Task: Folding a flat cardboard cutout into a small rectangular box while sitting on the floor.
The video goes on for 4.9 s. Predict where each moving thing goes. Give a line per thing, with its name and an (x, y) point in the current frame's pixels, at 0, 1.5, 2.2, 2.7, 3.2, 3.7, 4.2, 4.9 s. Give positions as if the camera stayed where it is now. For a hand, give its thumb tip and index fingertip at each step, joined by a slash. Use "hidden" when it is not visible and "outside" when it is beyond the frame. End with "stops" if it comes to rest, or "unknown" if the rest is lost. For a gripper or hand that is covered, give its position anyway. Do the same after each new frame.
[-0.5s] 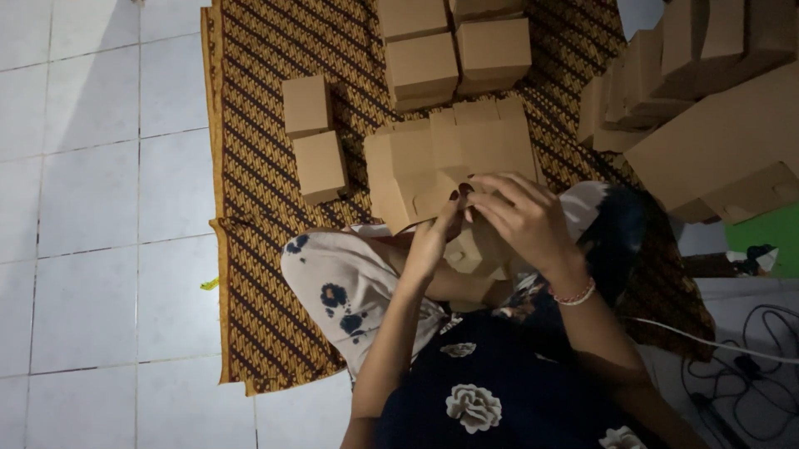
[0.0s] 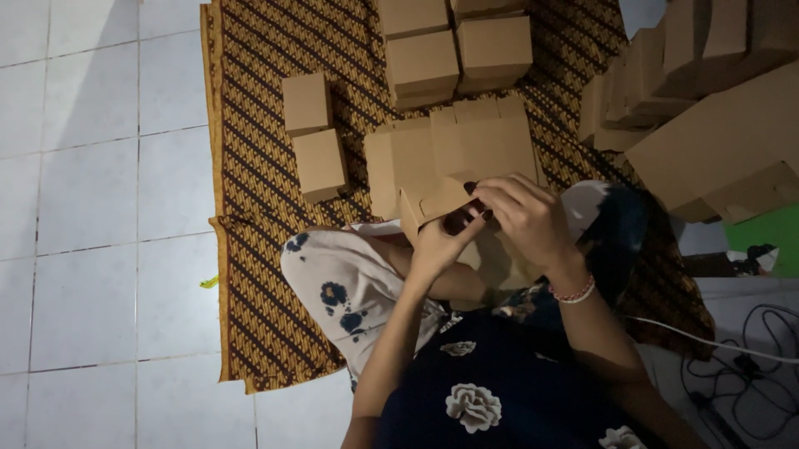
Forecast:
brown cardboard folding box: (464, 224) (462, 222) (463, 219) (458, 212) (456, 206) (452, 201) (469, 188) (499, 193)
left hand: (499, 219)/(461, 207) (465, 216)/(458, 200) (459, 214)/(450, 201) (465, 208)/(430, 191) (463, 199)/(428, 187) (444, 194)/(434, 185) (401, 191)/(419, 181) (419, 192)/(436, 185)
right hand: (483, 190)/(477, 191) (483, 193)/(486, 191) (480, 195)/(485, 194) (480, 191)/(480, 191) (483, 193)/(478, 188) (478, 203)/(469, 181) (548, 197)/(528, 144) (534, 171)/(538, 166)

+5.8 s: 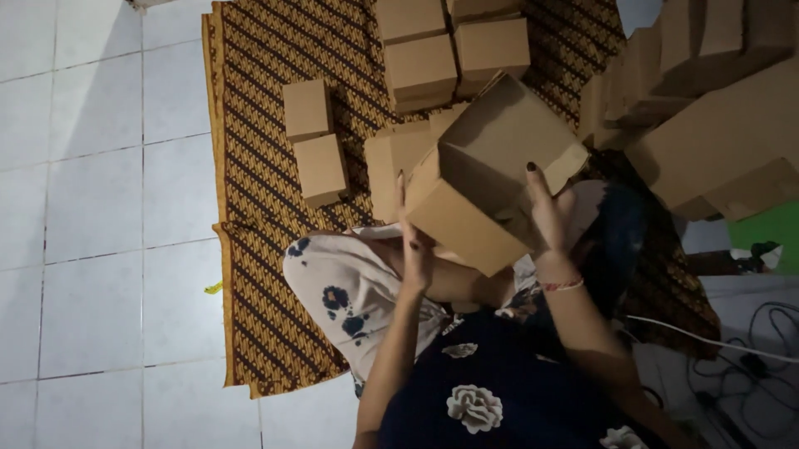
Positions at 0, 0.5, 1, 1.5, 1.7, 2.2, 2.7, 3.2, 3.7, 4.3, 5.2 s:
brown cardboard folding box: (489, 178) (482, 184) (483, 188) (478, 194) (476, 195) (459, 200) (438, 209) (433, 208) (431, 213) (417, 213) (448, 195)
left hand: (420, 235)/(404, 195) (441, 236)/(415, 210) (444, 233)/(414, 209) (426, 257)/(416, 192) (416, 252)/(416, 180) (401, 216)/(395, 171) (392, 181)/(387, 171) (378, 202)/(368, 182) (377, 205)/(372, 188) (355, 221)/(357, 198) (418, 207)/(395, 185)
right hand: (523, 167)/(536, 164) (554, 156)/(567, 150) (565, 158)/(582, 132) (567, 167)/(580, 134) (567, 171)/(576, 135) (533, 209)/(537, 172) (509, 210)/(491, 188) (508, 205)/(484, 175) (487, 204)/(476, 178) (470, 235)/(457, 205) (481, 249)/(495, 206)

